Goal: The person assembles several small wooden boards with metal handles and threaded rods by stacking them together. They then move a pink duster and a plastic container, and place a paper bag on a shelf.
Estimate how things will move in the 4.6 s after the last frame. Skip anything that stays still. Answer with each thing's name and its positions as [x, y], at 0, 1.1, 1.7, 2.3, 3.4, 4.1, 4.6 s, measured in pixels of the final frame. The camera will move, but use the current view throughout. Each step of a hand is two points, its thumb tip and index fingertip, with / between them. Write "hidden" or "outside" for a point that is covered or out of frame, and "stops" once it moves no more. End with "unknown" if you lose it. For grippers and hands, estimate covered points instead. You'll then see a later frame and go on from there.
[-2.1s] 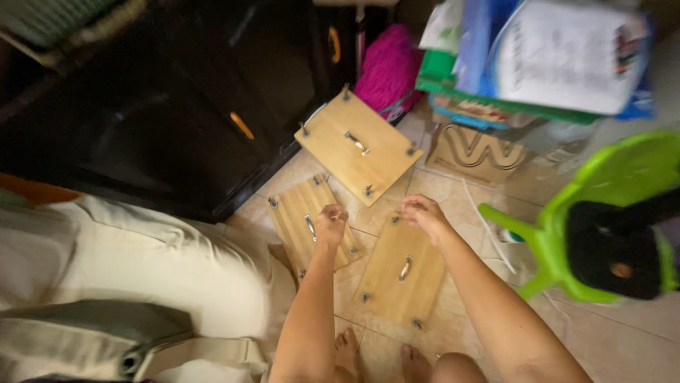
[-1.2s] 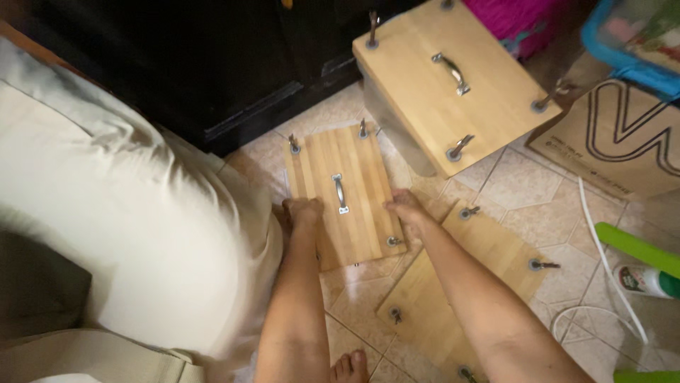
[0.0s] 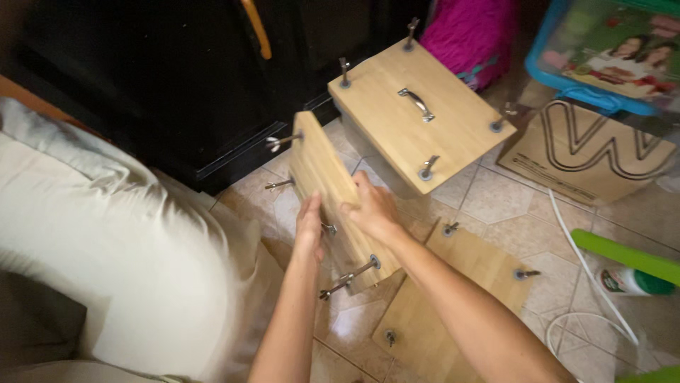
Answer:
striped wooden press board with handle and bolts: [335, 202] [430, 83] [448, 43] [440, 41] [433, 72] [412, 175] [412, 175]
plain wooden press board with handle and bolts: [452, 314] [452, 314] [452, 314] [452, 314] [452, 314] [452, 314] [461, 303]
left hand: [315, 193]/[311, 197] [338, 92]/[343, 63] [387, 65]/[398, 47] [389, 64]/[397, 48] [387, 92]/[391, 82] [373, 178]/[375, 183] [416, 272]/[403, 261]
right hand: [340, 205]/[354, 182] [603, 125]/[579, 159] [513, 120]/[506, 107] [503, 114]/[501, 100] [479, 134]/[481, 121] [522, 186]/[515, 187] [504, 306]/[499, 317]

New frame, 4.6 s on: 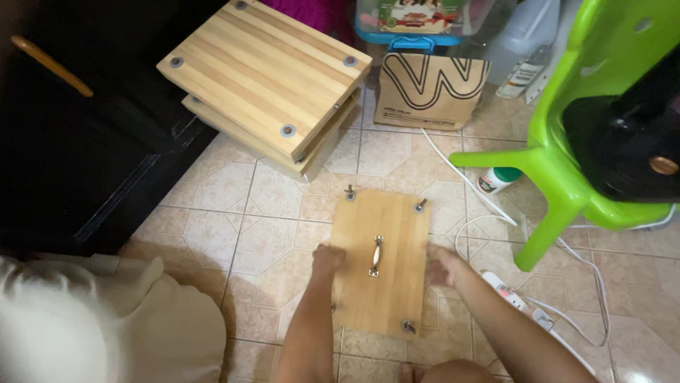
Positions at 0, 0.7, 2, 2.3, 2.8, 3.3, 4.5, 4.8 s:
striped wooden press board with handle and bolts: [265, 72] [265, 72] [265, 72] [265, 72] [265, 72] [265, 72] [274, 154] [277, 159]
plain wooden press board with handle and bolts: [378, 259] [400, 255] [217, 34] [224, 35] [240, 52] [247, 59] [268, 68] [278, 76]
left hand: [346, 250]/[333, 246] [361, 239]/[350, 237] [183, 79]/[191, 90] [194, 77]/[194, 91] [211, 87]/[204, 102] [221, 90]/[209, 103] [204, 98]/[222, 99] [219, 133]/[229, 141]
right hand: [426, 246]/[427, 257] [441, 258]/[434, 261] [346, 70]/[326, 88] [314, 82]/[312, 77] [321, 93]/[320, 89] [322, 95]/[322, 95] [331, 96]/[343, 95] [358, 118]/[362, 123]

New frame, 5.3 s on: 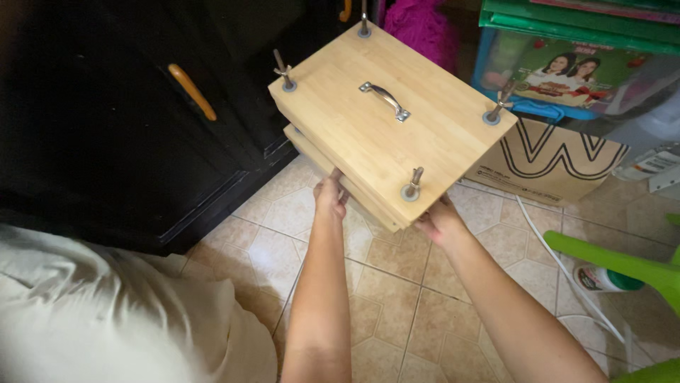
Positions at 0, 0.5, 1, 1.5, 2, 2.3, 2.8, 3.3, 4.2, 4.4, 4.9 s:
striped wooden press board with handle and bolts: [367, 204] hidden hidden hidden hidden hidden hidden [309, 213] [294, 202] stops
plain wooden press board with handle and bolts: [388, 115] [383, 155] [326, 176] [289, 173] [282, 161] [279, 158] [279, 152] [275, 147] [268, 142] stops
light wooden press board with handle and bolts: [319, 160] [325, 221] [302, 265] [286, 267] [290, 258] [306, 237] [307, 229] [310, 228] [293, 221] stops
clear plastic container: hidden hidden hidden hidden [274, 288] [276, 280] [307, 252] [308, 246] [295, 247] stops
left hand: [338, 167]/[337, 174] [347, 224]/[352, 221] [332, 255]/[328, 252] [314, 236]/[314, 235] [320, 226]/[310, 228] [302, 268]/[280, 278] [252, 269]/[224, 278] [249, 252]/[198, 251] [393, 207]/[391, 188] [412, 184]/[403, 161] [428, 102]/[396, 70]
right hand: [419, 192]/[423, 180] [442, 184]/[422, 185] [400, 165]/[384, 169] [368, 140]/[357, 143] [413, 130]/[377, 136] [386, 134]/[373, 127] [384, 127]/[377, 121] [370, 159]/[390, 118] [406, 146]/[402, 136] [407, 111]/[400, 106] [386, 20]/outside

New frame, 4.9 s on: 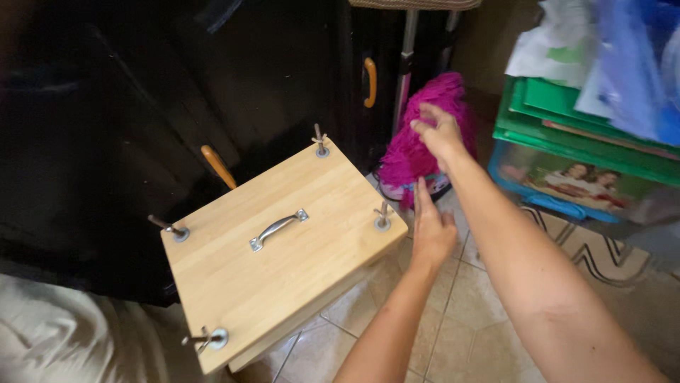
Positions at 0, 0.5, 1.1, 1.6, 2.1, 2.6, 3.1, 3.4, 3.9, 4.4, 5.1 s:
fluffy pink trolley bag with telescopic handle: [423, 144] [435, 124] [440, 122] [438, 123] [434, 122] [441, 182] [462, 234] [464, 286] [432, 337] outside outside
left hand: [448, 212]/[417, 177] [408, 110]/[383, 102] [411, 107]/[375, 97] [407, 121]/[373, 107] [414, 126]/[378, 105] [416, 126]/[386, 110] [442, 177]/[413, 132] [454, 237]/[438, 190] [398, 279]/[401, 237] [329, 351]/[342, 303] outside/[213, 351]
right hand: [413, 124]/[420, 105] [393, 90]/[411, 64] [390, 87]/[411, 63] [385, 97]/[400, 76] [391, 99]/[409, 76] [409, 123]/[416, 107] [430, 199]/[453, 164] [416, 252]/[418, 235] [463, 269]/[469, 249] [420, 306]/[406, 277] [361, 360]/[331, 310]

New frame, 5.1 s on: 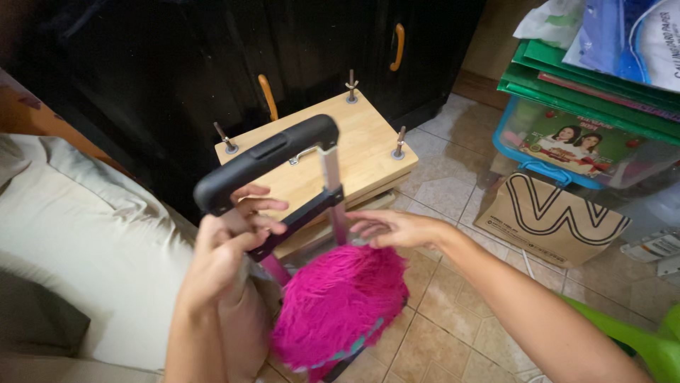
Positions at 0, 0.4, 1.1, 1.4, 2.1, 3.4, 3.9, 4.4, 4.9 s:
fluffy pink trolley bag with telescopic handle: [340, 303] [321, 312] [390, 245] stops
blue and white packs of calling card paper: [635, 40] [635, 40] [635, 40] [635, 40] [635, 40] outside outside outside outside
white paper bag with green print: [550, 21] [550, 21] [550, 21] [550, 21] [550, 21] [550, 21] [550, 21] outside [677, 18]
left hand: [256, 246]/[267, 196] [204, 226]/[171, 169] [449, 201]/[440, 185] [460, 192]/[451, 176] [516, 133]/[481, 106] [624, 31]/[574, 29] [630, 29]/[603, 31] [600, 1]/[564, 11] [610, 33]/outside
right hand: [369, 249]/[346, 215] [359, 259]/[333, 223] [438, 144]/[432, 139] [448, 143]/[443, 137] [617, 77]/[570, 110] [675, 68]/outside outside outside outside

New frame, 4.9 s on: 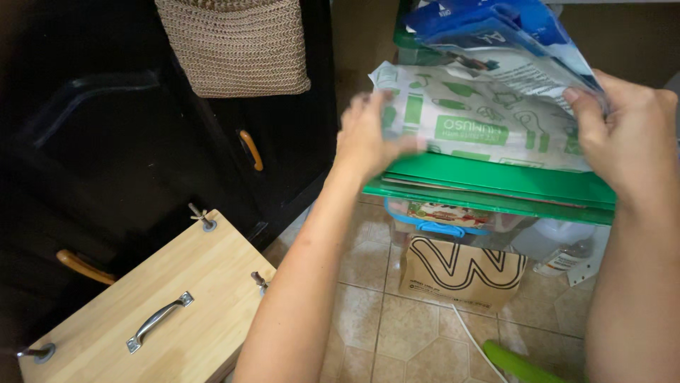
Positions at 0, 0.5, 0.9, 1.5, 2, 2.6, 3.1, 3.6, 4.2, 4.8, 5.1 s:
plain wooden press board with handle and bolts: [159, 322] [159, 322] [159, 322] [159, 322] [159, 322] [183, 315] [187, 318] [181, 320] [176, 317] [177, 318] [181, 314]
light wooden press board with handle and bolts: outside outside outside outside outside outside outside [237, 370] outside outside outside
blue and white packs of calling card paper: [510, 51] [520, 110] [508, 113] [490, 126] [406, 148] hidden hidden hidden hidden hidden hidden
white paper bag with green print: [473, 119] [443, 146] [425, 155] [380, 180] [293, 228] [293, 228] hidden hidden hidden hidden hidden
left hand: [421, 144]/[393, 87] [386, 136]/[385, 130] [385, 130]/[343, 105] [334, 137]/[322, 118] [256, 290]/[224, 261] [212, 303]/[179, 281] [147, 323]/[102, 321] [191, 336]/[177, 328] [167, 330]/[140, 327] [160, 344]/[135, 339] [159, 342]/[137, 337]
right hand: [570, 96]/[571, 77] [504, 149]/[470, 118] [545, 164]/[511, 119] [484, 197]/[484, 135] [287, 230]/[285, 217] [250, 254]/[250, 257] [249, 252]/[244, 262] [251, 253]/[248, 259] [241, 250]/[241, 239] [240, 238]/[240, 237] [237, 237]/[234, 242]

